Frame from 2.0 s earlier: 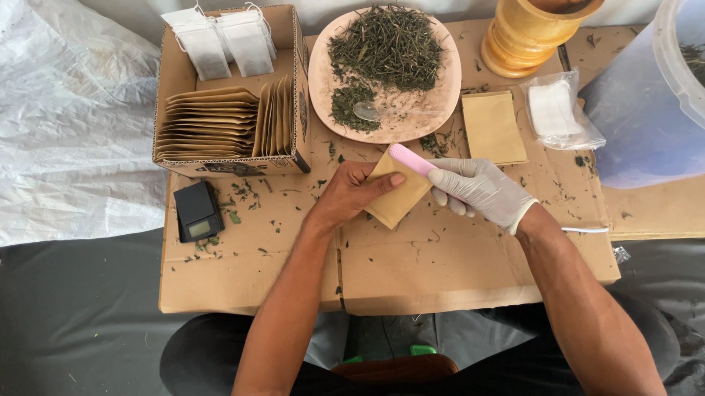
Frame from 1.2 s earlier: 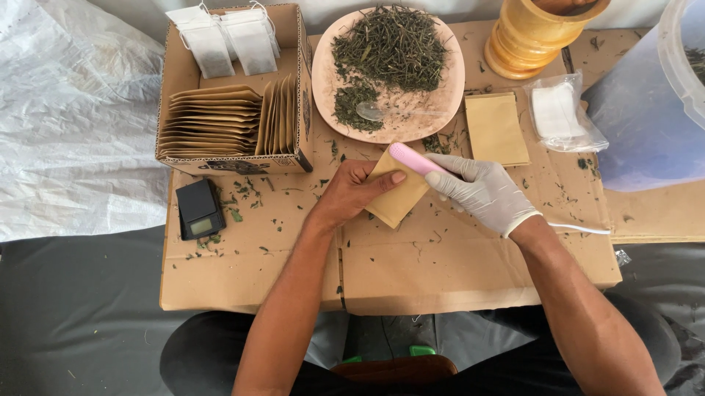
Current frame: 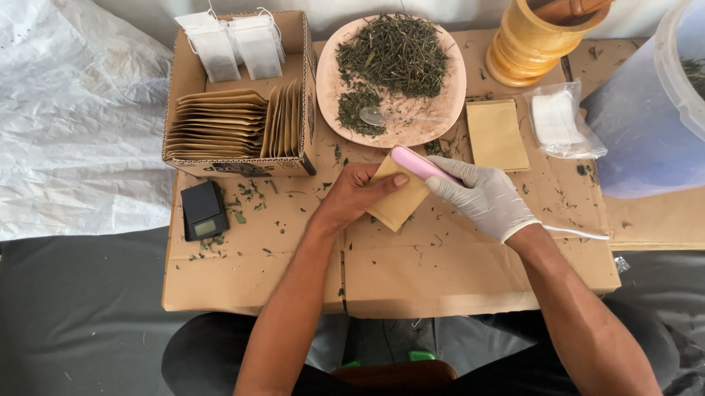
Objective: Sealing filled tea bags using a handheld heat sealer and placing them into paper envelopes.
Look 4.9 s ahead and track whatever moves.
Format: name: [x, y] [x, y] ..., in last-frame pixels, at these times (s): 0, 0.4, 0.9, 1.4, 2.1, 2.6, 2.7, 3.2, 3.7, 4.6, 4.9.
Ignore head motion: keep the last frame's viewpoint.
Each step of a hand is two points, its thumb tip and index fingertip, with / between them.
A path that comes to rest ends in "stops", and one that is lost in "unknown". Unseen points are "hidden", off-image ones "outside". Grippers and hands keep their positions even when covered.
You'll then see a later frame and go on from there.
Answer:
brown paper envelope: [398, 194] [397, 183] [386, 169] [375, 168] [371, 169] [400, 199] [400, 200] [400, 201] [399, 199] [393, 207] [393, 207]
pink handheld heat sealer: [427, 169] [458, 152] [461, 192] [453, 189] [465, 175] [434, 177] [432, 174] [427, 175] [423, 178] [419, 181] [418, 182]
left hand: [410, 179]/[406, 191] [397, 175]/[404, 177] [387, 154]/[391, 167] [376, 152]/[375, 173] [371, 153]/[373, 173] [404, 179]/[402, 197] [404, 182]/[401, 198] [405, 184]/[403, 197] [405, 189]/[406, 151] [402, 186]/[405, 164] [400, 184]/[404, 164]
right hand: [417, 178]/[426, 158] [459, 170]/[460, 134] [463, 211]/[465, 174] [452, 208]/[456, 176] [456, 190]/[464, 157] [426, 198]/[434, 158] [427, 196]/[434, 160] [427, 192]/[431, 165] [424, 193]/[428, 169] [412, 194]/[417, 174] [408, 194]/[415, 176]

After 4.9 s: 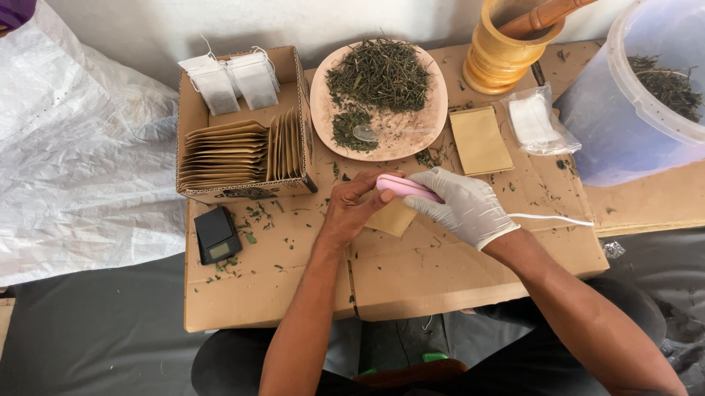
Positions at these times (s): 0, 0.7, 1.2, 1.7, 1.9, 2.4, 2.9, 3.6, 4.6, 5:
brown paper envelope: [392, 215] [394, 214] [396, 200] [398, 202] [399, 202] [398, 203] [399, 204] [381, 181] [244, 111] [256, 124]
pink handheld heat sealer: [413, 189] [414, 190] [418, 177] [422, 178] [423, 177] [423, 176] [426, 179] [457, 179] [432, 198] [431, 198]
left hand: [396, 193]/[399, 175] [397, 195]/[399, 177] [391, 186]/[395, 176] [392, 183]/[399, 183] [389, 181]/[399, 182] [393, 183]/[403, 186] [396, 187]/[404, 185] [358, 177]/[363, 171] [231, 101]/[227, 82] [245, 112]/[239, 96]
right hand: [405, 201]/[410, 184] [403, 201]/[406, 181] [407, 183]/[410, 171] [419, 177]/[416, 175] [420, 176]/[417, 174] [415, 181]/[421, 169] [417, 189]/[419, 171] [450, 191]/[456, 163] [424, 211]/[424, 181] [423, 215]/[427, 180]

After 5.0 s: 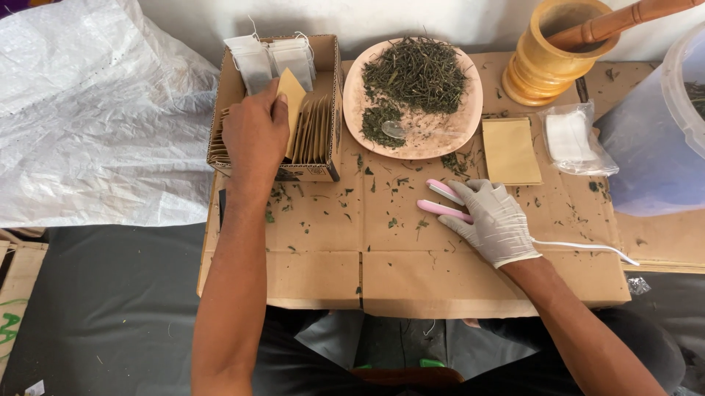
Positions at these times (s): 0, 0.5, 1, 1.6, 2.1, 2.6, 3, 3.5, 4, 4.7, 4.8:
brown paper envelope: [290, 108] [295, 108] [297, 118] [294, 132] stops
white tea bag with string: [292, 61] [292, 61] [292, 61] [292, 61] [292, 61] [292, 61] [290, 61] [269, 34] [415, 134] [500, 185] [504, 185]
left hand: [280, 95]/[277, 78] [290, 112]/[291, 82] [305, 114]/[298, 102] [287, 111]/[288, 95] [254, 72]/[255, 78] [303, 83]/[270, 88] [288, 82]/[276, 83] [270, 58]/[257, 66] [394, 161]/[389, 159] [481, 220]/[466, 219] [488, 223]/[463, 224]
right hand: [441, 219]/[450, 185] [441, 219]/[450, 185] [441, 220]/[451, 184] [440, 218]/[450, 182] [461, 208]/[468, 170] [477, 201]/[483, 167] [476, 200]/[481, 168] [480, 199]/[483, 168] [488, 191]/[493, 172] [467, 193]/[474, 181] [483, 186]/[484, 180]

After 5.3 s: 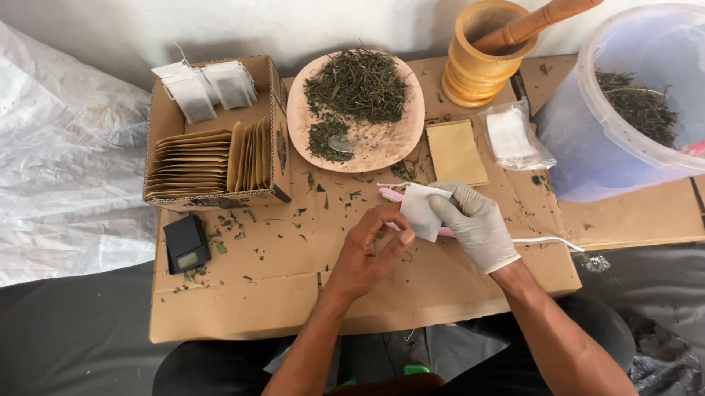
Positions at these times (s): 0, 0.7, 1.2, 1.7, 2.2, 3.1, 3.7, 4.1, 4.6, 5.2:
pink handheld heat sealer: [432, 224] [432, 224] [432, 224] [412, 217] [450, 210] [429, 221] [427, 222] [421, 227] [415, 226] [413, 226]
white tea bag with string: [423, 211] [415, 218] [387, 194] [363, 184] [385, 201] [422, 229] [421, 231] [410, 225] hidden hidden
left hand: [414, 235]/[410, 227] [413, 224]/[402, 181] [381, 205]/[373, 159] [360, 197]/[344, 155] [378, 214]/[372, 171] [409, 232]/[418, 192] [407, 233]/[417, 193] [410, 240]/[411, 204] [402, 234]/[402, 208] [399, 232]/[400, 208]
right hand: [430, 194]/[428, 187] [420, 203]/[415, 197] [421, 211]/[424, 184] [411, 235]/[415, 199] [445, 227]/[442, 195] [425, 238]/[426, 209] [426, 236]/[425, 211] [424, 238]/[421, 212] stops

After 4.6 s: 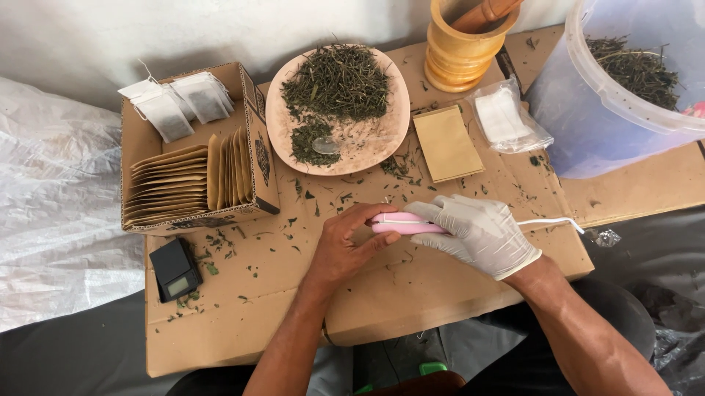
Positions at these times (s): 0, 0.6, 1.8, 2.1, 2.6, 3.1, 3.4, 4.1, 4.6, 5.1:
pink handheld heat sealer: [412, 224] [412, 223] [407, 214] [404, 213] [401, 211] [410, 200] [409, 201] [401, 220] stops
left hand: [397, 235]/[395, 208] [394, 234]/[393, 208] [392, 226]/[392, 214] [389, 226]/[387, 224] [388, 223]/[383, 226] [390, 233]/[385, 222] [375, 216]/[385, 220] [389, 235]/[389, 231] [387, 233]/[384, 236] [388, 231]/[382, 242]
right hand: [418, 236]/[409, 208] [418, 235]/[412, 210] [408, 221]/[400, 206] [407, 218]/[398, 210] [409, 215]/[400, 207] [421, 203]/[409, 200] [417, 206]/[406, 203] [408, 224]/[401, 210] [407, 226]/[402, 212] [401, 230]/[405, 207]

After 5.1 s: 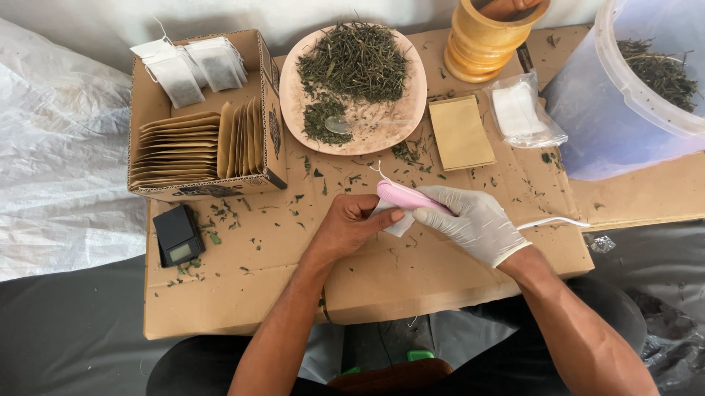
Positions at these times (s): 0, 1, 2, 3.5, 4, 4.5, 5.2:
pink handheld heat sealer: [414, 199] [406, 194] [389, 176] stops
white tea bag with string: [394, 218] [389, 214] [373, 198] [377, 199] stops
left hand: [397, 214]/[389, 225] [386, 207]/[383, 215] [375, 186]/[375, 197] [374, 192]/[376, 193] [373, 195]/[377, 191] [377, 196]/[379, 192] [376, 196]/[379, 196]
right hand: [411, 214]/[415, 192] [409, 210]/[414, 182] [391, 192]/[394, 165] [383, 193]/[387, 173] stops

